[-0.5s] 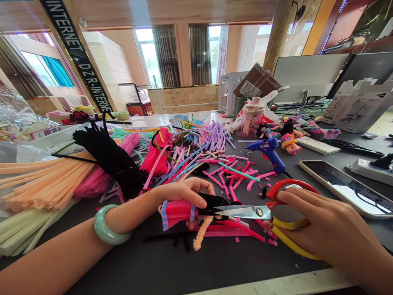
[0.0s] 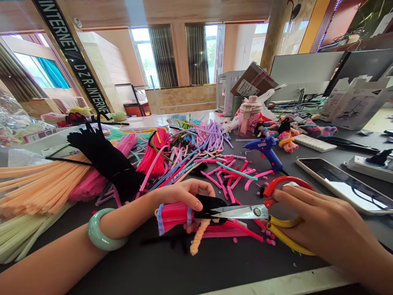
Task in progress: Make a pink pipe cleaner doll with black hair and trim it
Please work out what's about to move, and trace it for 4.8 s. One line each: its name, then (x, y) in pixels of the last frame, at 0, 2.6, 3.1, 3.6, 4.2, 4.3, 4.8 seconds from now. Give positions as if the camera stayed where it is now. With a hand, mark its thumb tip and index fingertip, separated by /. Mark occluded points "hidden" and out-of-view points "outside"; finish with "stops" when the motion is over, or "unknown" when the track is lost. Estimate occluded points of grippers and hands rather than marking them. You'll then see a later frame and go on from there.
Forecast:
scissors with red and yellow handles: (264, 212) hidden (272, 204) stops
left hand: (202, 213)/(209, 202) (198, 218)/(210, 204) (199, 219)/(212, 204) stops

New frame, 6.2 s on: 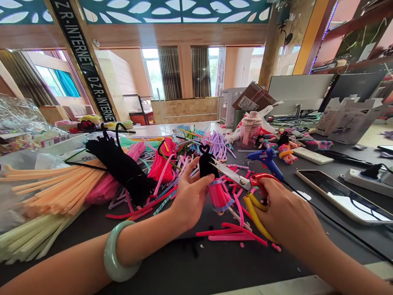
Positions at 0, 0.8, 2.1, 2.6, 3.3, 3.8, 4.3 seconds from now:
pink pipe cleaner doll with black hair: (214, 179) (213, 174) (217, 175) (217, 175) (217, 176) (220, 173) (222, 174)
scissors with red and yellow handles: (248, 186) (248, 189) (253, 192) (252, 194) (251, 195) (254, 193) (256, 192)
left hand: (216, 176)/(200, 158) (221, 176)/(203, 162) (216, 171)/(205, 164) (217, 174)/(205, 165) (214, 174)/(207, 168) (220, 172)/(207, 165) (223, 173)/(209, 162)
right hand: (253, 194)/(255, 192) (253, 199)/(256, 193) (256, 200)/(262, 197) (258, 201)/(260, 199) (255, 202)/(260, 203) (263, 200)/(264, 200) (262, 199)/(264, 197)

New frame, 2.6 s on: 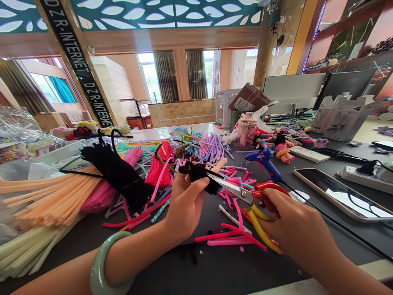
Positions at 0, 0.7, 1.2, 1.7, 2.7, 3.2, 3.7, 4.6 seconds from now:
pink pipe cleaner doll with black hair: (213, 179) (213, 180) (216, 177) (218, 178) (219, 180) (219, 180) (220, 181) (221, 183)
left hand: (213, 178)/(201, 169) (210, 179)/(203, 172) (216, 176)/(203, 169) (218, 177)/(205, 166) (219, 180)/(207, 169) (220, 181)/(209, 171) (222, 182)/(210, 172) (224, 185)/(210, 173)
right hand: (256, 203)/(258, 201) (253, 205)/(259, 205) (261, 203)/(262, 201) (259, 201)/(262, 199) (258, 204)/(269, 205) (259, 204)/(271, 207) (259, 204)/(267, 200) (265, 202)/(268, 200)

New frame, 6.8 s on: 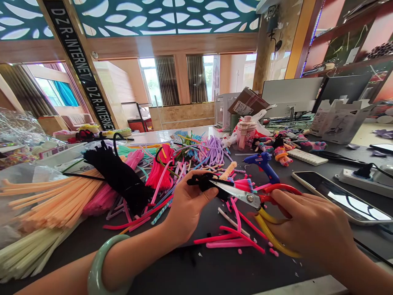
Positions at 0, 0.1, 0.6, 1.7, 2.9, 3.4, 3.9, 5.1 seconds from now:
pink pipe cleaner doll with black hair: (221, 185) (221, 184) (219, 183) (217, 186) (219, 195) (205, 185) (206, 190) (210, 194)
scissors with red and yellow handles: (257, 201) (258, 200) (257, 199) (265, 193) (264, 193) (274, 180) (265, 185) (251, 195)
left hand: (224, 190)/(211, 177) (225, 191)/(210, 176) (222, 190)/(208, 174) (224, 186)/(213, 175) (221, 185)/(216, 177) (213, 179)/(199, 167) (216, 184)/(206, 165) (219, 200)/(216, 185)
right hand: (263, 204)/(270, 205) (262, 204)/(270, 203) (256, 204)/(268, 202) (266, 196)/(273, 192) (260, 198)/(271, 197) (259, 192)/(278, 188) (257, 196)/(268, 188) (249, 203)/(254, 193)

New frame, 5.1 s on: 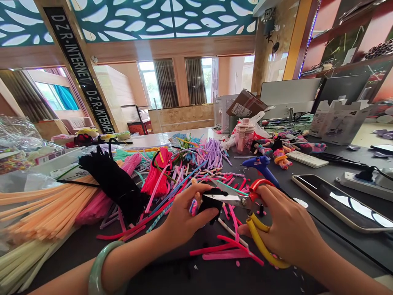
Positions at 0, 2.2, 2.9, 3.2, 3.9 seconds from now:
pink pipe cleaner doll with black hair: (206, 202) (197, 195) (195, 196) (195, 196) (195, 190)
scissors with red and yellow handles: (249, 202) (256, 193) (251, 194) stops
left hand: (215, 209)/(213, 193) (204, 190)/(201, 181) (203, 189)/(198, 180) (202, 189)/(199, 180) (202, 188)/(194, 180)
right hand: (247, 211)/(252, 200) (273, 192)/(276, 197) (262, 198)/(264, 193) (256, 202)/(260, 192) (256, 199)/(260, 189)

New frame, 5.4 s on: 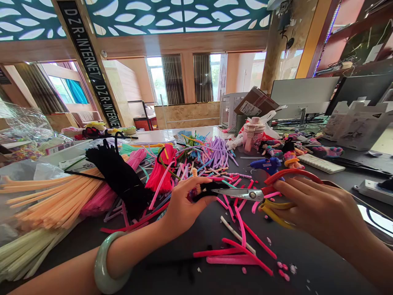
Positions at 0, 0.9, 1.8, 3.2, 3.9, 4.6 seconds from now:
pink pipe cleaner doll with black hair: (203, 192) (192, 186) (204, 190) (203, 183) (205, 184) (208, 186)
scissors with red and yellow handles: (261, 195) (264, 187) (258, 193) (254, 202) (254, 206) (255, 209)
left hand: (214, 196)/(212, 184) (192, 164)/(188, 165) (217, 201)/(205, 171) (213, 192)/(197, 170) (215, 195)/(198, 172) (219, 199)/(200, 174)
right hand: (267, 195)/(279, 195) (261, 195)/(269, 187) (254, 202)/(261, 187) (252, 220)/(256, 206) (253, 230)/(268, 221) (253, 231)/(266, 226)

